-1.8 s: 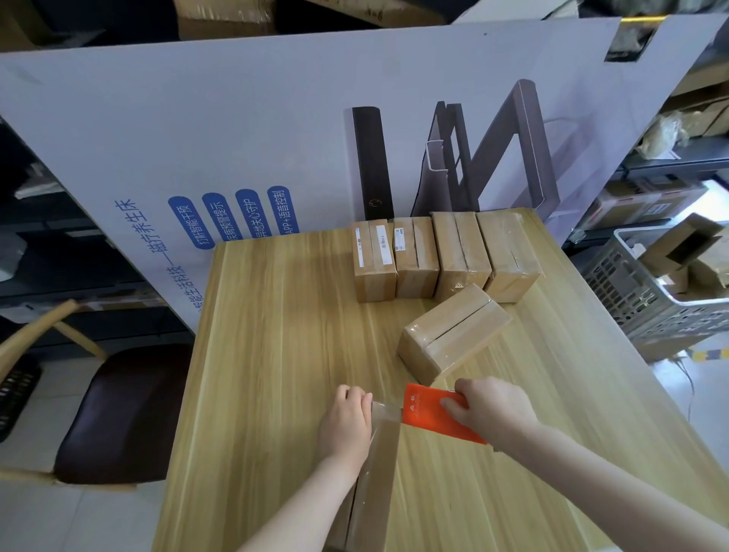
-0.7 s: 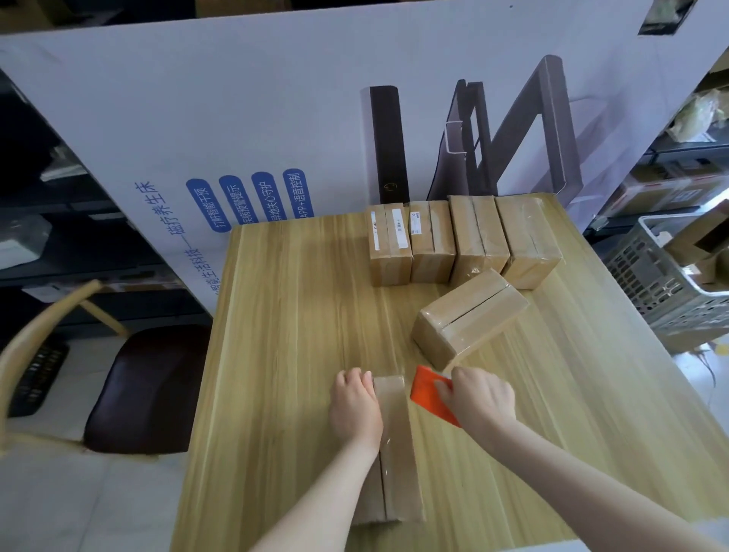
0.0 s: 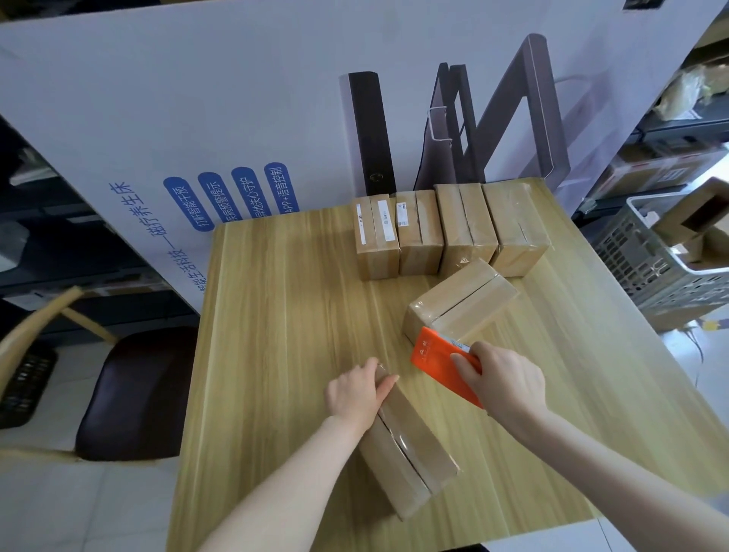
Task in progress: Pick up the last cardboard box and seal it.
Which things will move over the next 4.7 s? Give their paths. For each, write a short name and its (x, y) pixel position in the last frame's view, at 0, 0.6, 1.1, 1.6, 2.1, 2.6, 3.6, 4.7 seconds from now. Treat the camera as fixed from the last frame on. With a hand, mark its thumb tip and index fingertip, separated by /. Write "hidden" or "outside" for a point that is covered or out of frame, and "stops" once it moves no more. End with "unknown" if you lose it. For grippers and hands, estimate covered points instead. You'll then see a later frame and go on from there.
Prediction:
orange tape dispenser: (447, 364) (447, 350) (418, 369) (416, 379) (408, 376) (400, 368) (438, 401) (429, 404)
narrow taped cardboard box: (403, 446) (382, 420) (341, 428) (334, 438) (334, 438) (334, 438) (334, 438) (339, 420)
left hand: (395, 372)/(375, 367) (383, 387)/(367, 383) (334, 359)/(331, 350) (363, 336)/(374, 349) (362, 344)/(360, 342) (355, 335)/(360, 333) (332, 344)/(329, 344) (326, 346)/(307, 342)
right hand: (459, 347)/(476, 365) (462, 337)/(473, 355) (437, 357)/(444, 375) (434, 370)/(442, 386) (426, 367)/(434, 383) (417, 355)/(427, 374) (451, 384)/(463, 405) (440, 387)/(452, 407)

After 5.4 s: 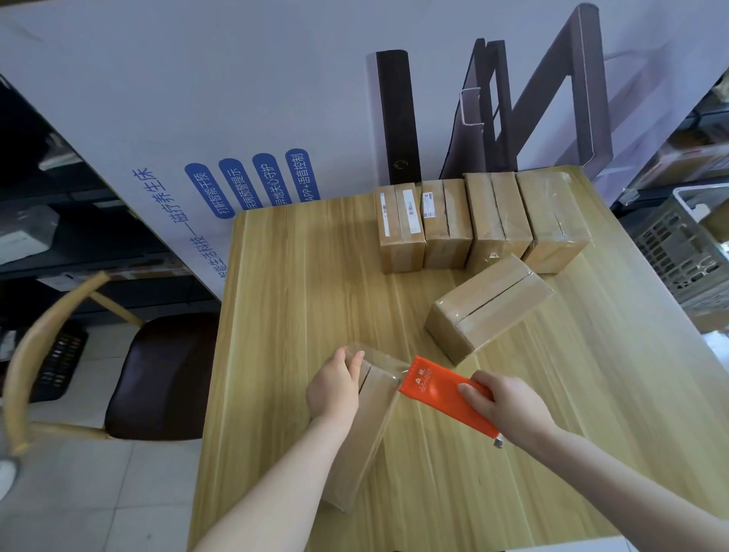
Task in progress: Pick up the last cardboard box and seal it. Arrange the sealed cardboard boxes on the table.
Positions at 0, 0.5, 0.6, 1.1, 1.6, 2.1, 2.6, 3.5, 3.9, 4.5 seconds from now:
orange tape dispenser: (451, 397) (451, 403) (449, 401) (474, 410) (464, 377) (480, 392) (477, 391) (466, 413) (466, 413) hidden
narrow taped cardboard box: (362, 423) (365, 427) (365, 426) (367, 428) (379, 435) (404, 414) (367, 365) (349, 325) (298, 300) (308, 221)
plain taped cardboard box: (487, 306) (487, 306) (487, 306) (487, 306) (487, 306) (487, 306) (487, 306) (409, 312) (352, 279) (346, 204)
left hand: (353, 348)/(339, 345) (358, 350)/(346, 348) (358, 349)/(346, 347) (352, 348)/(345, 352) (391, 373)/(393, 350) (379, 359)/(361, 365) (318, 360)/(315, 376) (331, 347)/(319, 361) (281, 327)/(265, 337) (295, 233)/(278, 228)
right hand: (461, 382)/(475, 399) (467, 392)/(480, 403) (463, 388)/(475, 400) (473, 390)/(485, 396) (473, 364)/(490, 372) (492, 381)/(506, 390) (497, 403)/(500, 401) (415, 299)/(434, 281) (361, 299)/(376, 272) (367, 234)/(367, 235)

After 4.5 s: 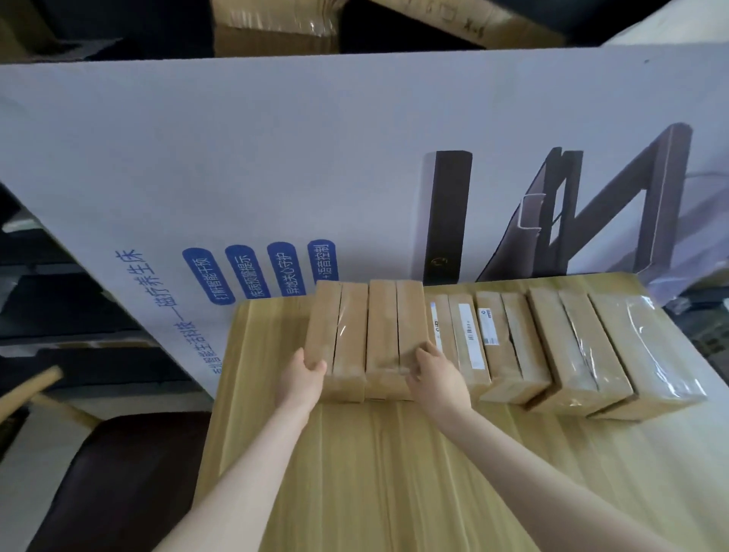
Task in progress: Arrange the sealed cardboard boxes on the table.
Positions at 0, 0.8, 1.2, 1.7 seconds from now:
plain taped cardboard box: (396, 336) (407, 334) (408, 322) (406, 321)
cardboard box with one small label: (511, 344) (511, 344) (509, 321) (512, 319)
larger taped cardboard box: (575, 348) (565, 349) (545, 317) (544, 313)
wide glossy taped cardboard box: (644, 353) (637, 347) (607, 306) (605, 301)
left hand: (320, 359)/(296, 345) (473, 374)/(434, 328) (476, 353)/(433, 314) (463, 340)/(419, 311)
right hand: (418, 371)/(419, 374) (604, 366)/(655, 358) (586, 323)/(630, 305) (583, 318)/(620, 302)

